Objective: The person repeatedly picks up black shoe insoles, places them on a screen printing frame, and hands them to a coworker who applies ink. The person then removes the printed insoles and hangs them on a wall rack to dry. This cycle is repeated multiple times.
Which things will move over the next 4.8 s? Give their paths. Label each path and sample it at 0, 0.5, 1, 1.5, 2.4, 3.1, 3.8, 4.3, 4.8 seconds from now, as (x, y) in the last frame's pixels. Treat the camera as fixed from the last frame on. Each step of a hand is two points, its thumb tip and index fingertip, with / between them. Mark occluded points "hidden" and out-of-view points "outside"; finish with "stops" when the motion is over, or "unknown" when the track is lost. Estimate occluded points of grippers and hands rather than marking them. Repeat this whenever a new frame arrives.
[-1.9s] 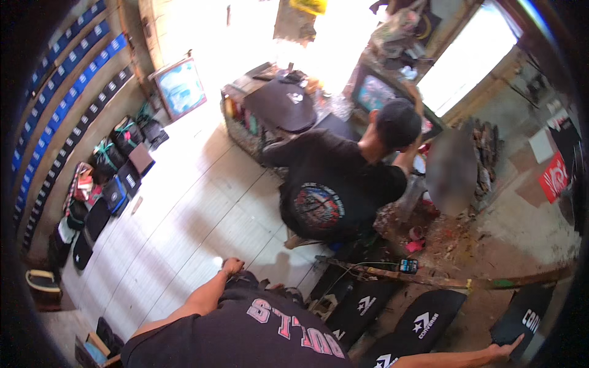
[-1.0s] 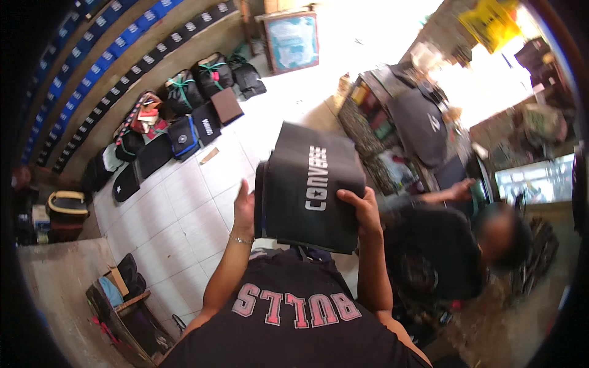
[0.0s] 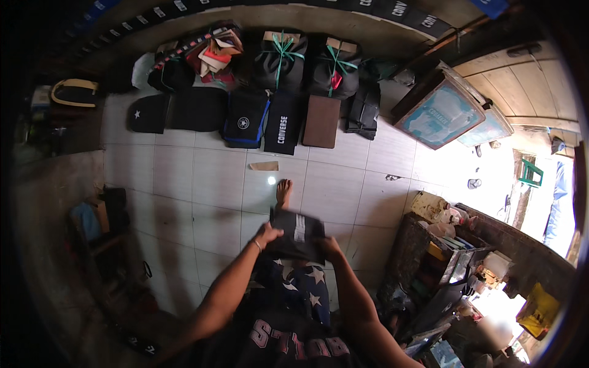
stack of black Converse-lettered fabric pieces: (296, 236) (285, 129) hidden hidden hidden hidden hidden hidden hidden
black rounded panel with Converse logo: (444, 302) (444, 302) (444, 302) (444, 302) (450, 309) (457, 286) (486, 272) (495, 259) (490, 265)
black rounded panel with Converse logo: hidden hidden hidden hidden (435, 348) (435, 348) (435, 348) (431, 296) (442, 302)
left hand: (281, 230)/(275, 224) (264, 142)/(245, 135) (239, 227)/(234, 225) (373, 188)/(368, 185) (442, 263)/(438, 259) (463, 276)/(454, 279) (507, 250)/(498, 257) (512, 263)/(513, 252) (510, 266)/(520, 251)
right hand: (313, 242)/(312, 240) (305, 147)/(318, 148) (325, 233)/(324, 231) (367, 273)/(364, 270) (449, 308)/(447, 306) (504, 319)/(503, 317) (466, 297)/(465, 296) (445, 290)/(452, 288) (448, 302)/(449, 297)

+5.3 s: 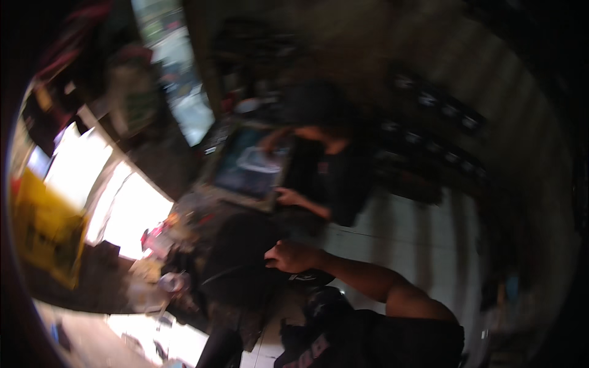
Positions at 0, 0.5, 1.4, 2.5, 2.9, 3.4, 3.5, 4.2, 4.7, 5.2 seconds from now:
black rounded panel with Converse logo: (221, 348) (296, 300) (428, 229) (452, 179) (467, 175) (479, 172) (481, 175) (513, 134) (495, 144) (495, 142)
black rounded panel with Converse logo: (253, 258) (434, 302) (499, 260) (490, 134) stops
left hand: outside/(187, 367) (282, 303)/(278, 288) (431, 216)/(431, 210) (462, 171)/(459, 172) (476, 168)/(474, 169) (486, 171)/(484, 172) (485, 176)/(483, 176) (488, 171)/(486, 171) (477, 209)/(475, 211) (455, 227)/(452, 231)
right hand: (270, 268)/(272, 263) (441, 280)/(441, 266) (501, 258)/(503, 261) (496, 135)/(496, 132) (495, 139)/(499, 136) (490, 162)/(480, 152) (492, 166)/(485, 157) (522, 135)/(521, 132) (503, 140)/(503, 135) (503, 154)/(506, 151)

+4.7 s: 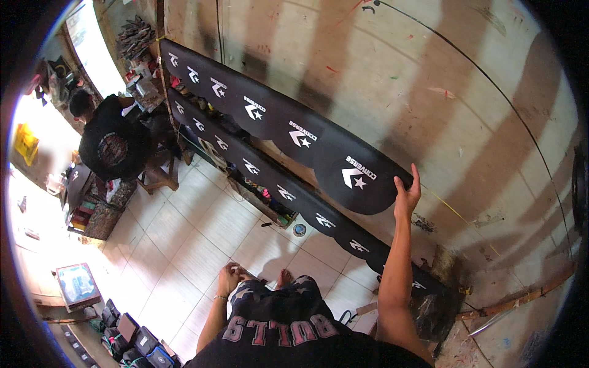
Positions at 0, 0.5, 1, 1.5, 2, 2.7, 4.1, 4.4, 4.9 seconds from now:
black rounded panel with Converse logo: hidden hidden hidden (78, 181) (78, 181) (77, 185) (44, 223) (41, 220) (46, 221)
black rounded panel with Converse logo: hidden hidden hidden hidden (99, 139) (99, 139) (99, 139) (86, 192) (76, 186)
left hand: (239, 267)/(239, 267) (200, 260)/(201, 263) (163, 247)/(166, 246) (124, 274)/(128, 276) (135, 306)/(138, 306) (81, 261)/(84, 263) (48, 246)/(50, 244) (46, 251)/(49, 250) (45, 244)/(48, 245)
right hand: (397, 176)/(411, 165) (382, 209)/(405, 209) (248, 298)/(248, 303) (210, 236)/(210, 239) (114, 196)/(116, 198) (91, 207)/(94, 207) (77, 196)/(76, 195) (73, 196)/(72, 196) (66, 187)/(67, 188)

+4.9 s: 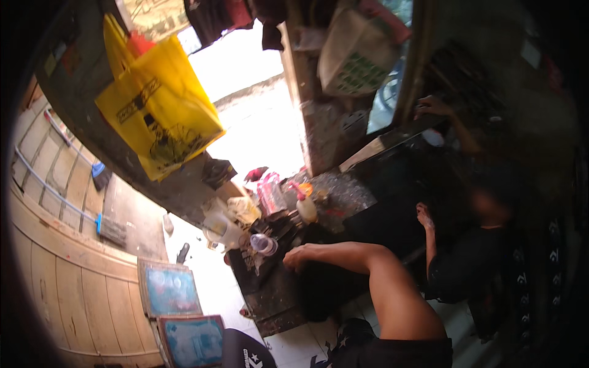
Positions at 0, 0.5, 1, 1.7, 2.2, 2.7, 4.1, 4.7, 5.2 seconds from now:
black rounded panel with Converse logo: (247, 352) (251, 349) (366, 343) (509, 336) (499, 328) (499, 332) hidden hidden hidden
black rounded panel with Converse logo: (331, 281) (337, 297) outside hidden hidden hidden hidden hidden hidden
left hand: outside (241, 355)/(232, 344) (379, 342)/(377, 328) (510, 336)/(511, 332) (508, 321)/(507, 319) (506, 334)/(505, 332) unknown
right hand: (298, 273)/(294, 270) (375, 322)/(381, 304) outside unknown

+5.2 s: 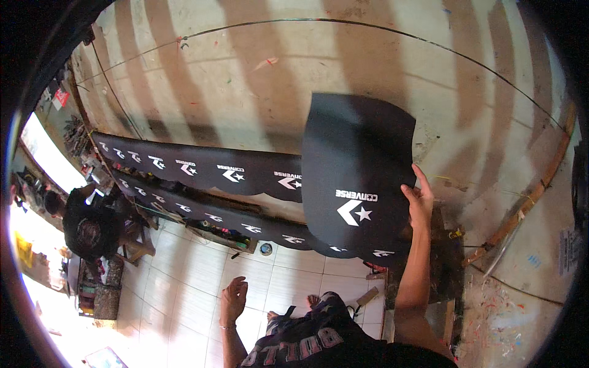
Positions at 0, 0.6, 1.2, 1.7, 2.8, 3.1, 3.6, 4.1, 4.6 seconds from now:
black rounded panel with Converse logo: (357, 177) (363, 188) (363, 188) (363, 188) hidden hidden hidden hidden hidden
black rounded panel with Converse logo: hidden hidden hidden hidden (72, 268) (72, 268) (70, 273) (55, 290) (62, 283)
left hand: (245, 287)/(244, 282) (254, 306)/(252, 302) outside (163, 344)/(167, 344) (100, 334)/(104, 335) (114, 336)/(116, 337) (90, 314)/(93, 317) (64, 286)/(68, 288) (59, 293)/(59, 291)
right hand: (403, 187)/(412, 169) (401, 186)/(412, 168) (338, 250)/(348, 246) (223, 289)/(224, 290) (109, 296)/(112, 297) (101, 282)/(106, 282) (76, 287)/(78, 289) (54, 300)/(56, 305) (61, 266)/(65, 266)

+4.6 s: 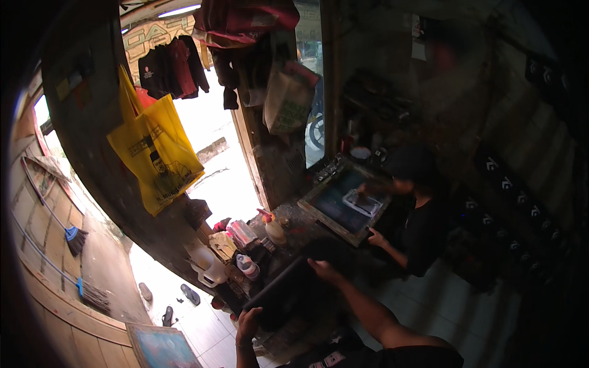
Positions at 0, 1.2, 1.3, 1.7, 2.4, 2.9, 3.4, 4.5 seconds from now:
black rounded panel with Converse logo: (279, 293) (256, 326) (249, 332) (245, 335) (253, 328) (259, 326) (263, 321) (276, 339)
black rounded panel with Converse logo: (353, 217) (353, 217) (353, 217) (353, 217) (353, 217) (353, 217) (353, 217) (309, 276)
left hand: (259, 313)/(259, 307) (230, 329)/(228, 323) (225, 332)/(223, 326) (218, 335)/(216, 330) (225, 328)/(223, 322) (230, 328)/(227, 323) (231, 336)/(226, 332) outside
right hand: (306, 262)/(308, 263) (366, 347)/(368, 349) (363, 344)/(365, 345) (336, 308)/(336, 310) (365, 326)/(365, 328) (357, 320)/(358, 322) (359, 306)/(361, 308) (300, 268)/(295, 268)

